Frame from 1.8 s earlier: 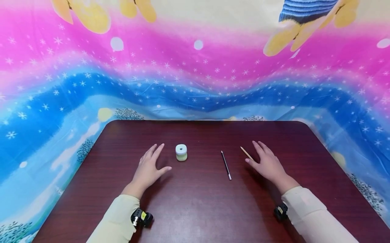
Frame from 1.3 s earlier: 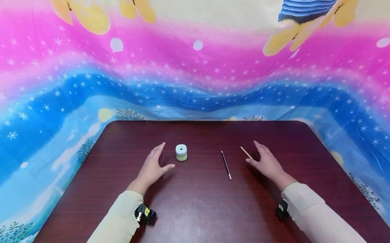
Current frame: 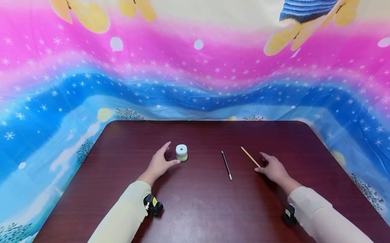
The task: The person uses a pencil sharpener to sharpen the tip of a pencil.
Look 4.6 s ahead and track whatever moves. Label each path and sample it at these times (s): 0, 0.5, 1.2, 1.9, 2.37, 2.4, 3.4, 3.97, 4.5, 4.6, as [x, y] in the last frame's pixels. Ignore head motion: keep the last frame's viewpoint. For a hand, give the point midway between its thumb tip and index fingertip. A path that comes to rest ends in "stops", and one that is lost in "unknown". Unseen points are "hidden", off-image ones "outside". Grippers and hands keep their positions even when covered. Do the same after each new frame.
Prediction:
green and white pencil sharpener: [182, 153] [182, 153] [182, 153] [181, 152] [178, 151] [178, 151] [173, 155] [174, 157] stops
yellow pencil: [252, 158] [252, 158] [249, 158] [249, 158] [249, 156] [249, 156] [247, 152] [241, 152] [235, 151] [234, 152]
right hand: [260, 162] [260, 164] [259, 165] [259, 166] [258, 164] [258, 164] [257, 159] [252, 159] [247, 158] [246, 158]

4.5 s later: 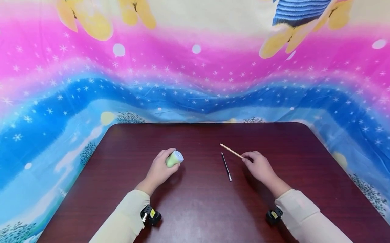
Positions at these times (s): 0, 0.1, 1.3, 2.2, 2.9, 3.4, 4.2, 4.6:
green and white pencil sharpener: [174, 159] [174, 159] [182, 162] [183, 163] [184, 165] [186, 167] [186, 168] [182, 166]
yellow pencil: [233, 152] [232, 152] [222, 155] [212, 160] [205, 163] stops
left hand: [179, 157] [180, 158] [188, 162] [189, 164] [191, 166] stops
right hand: [246, 159] [244, 159] [235, 159] [225, 162] [219, 165] [217, 166] [213, 165] [218, 164]

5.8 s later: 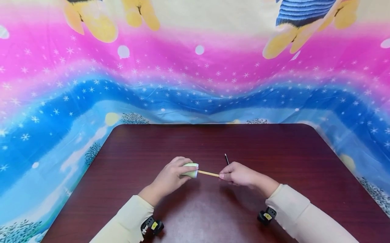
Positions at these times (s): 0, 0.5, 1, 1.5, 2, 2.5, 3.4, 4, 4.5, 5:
yellow pencil: [209, 173] [208, 166] [208, 171] [207, 167] [207, 168] [207, 174] [205, 169] [205, 168] [203, 170] [203, 171]
right hand: [222, 179] [221, 164] [220, 174] [216, 168] [219, 167] [217, 179] [217, 169] [214, 171] [214, 171] [216, 175]

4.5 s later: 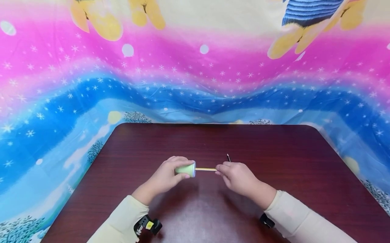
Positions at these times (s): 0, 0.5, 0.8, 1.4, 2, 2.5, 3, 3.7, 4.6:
right hand: [217, 171] [219, 175] [217, 175] [216, 165] [219, 179] [217, 165] [217, 178] [218, 170] [215, 179]

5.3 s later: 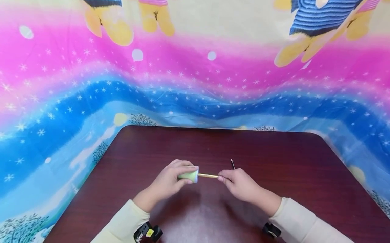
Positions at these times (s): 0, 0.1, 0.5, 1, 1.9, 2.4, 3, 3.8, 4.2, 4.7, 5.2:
right hand: [219, 182] [219, 185] [219, 171] [223, 182] [222, 174] [221, 182] [219, 172] [221, 184] [219, 172] [222, 173] [220, 180]

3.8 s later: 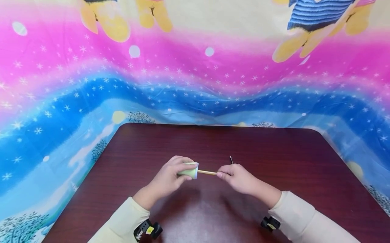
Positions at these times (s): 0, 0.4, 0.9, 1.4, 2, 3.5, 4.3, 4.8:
right hand: [220, 180] [217, 168] [220, 170] [219, 177] [220, 171] [217, 174] [217, 178] [218, 178]

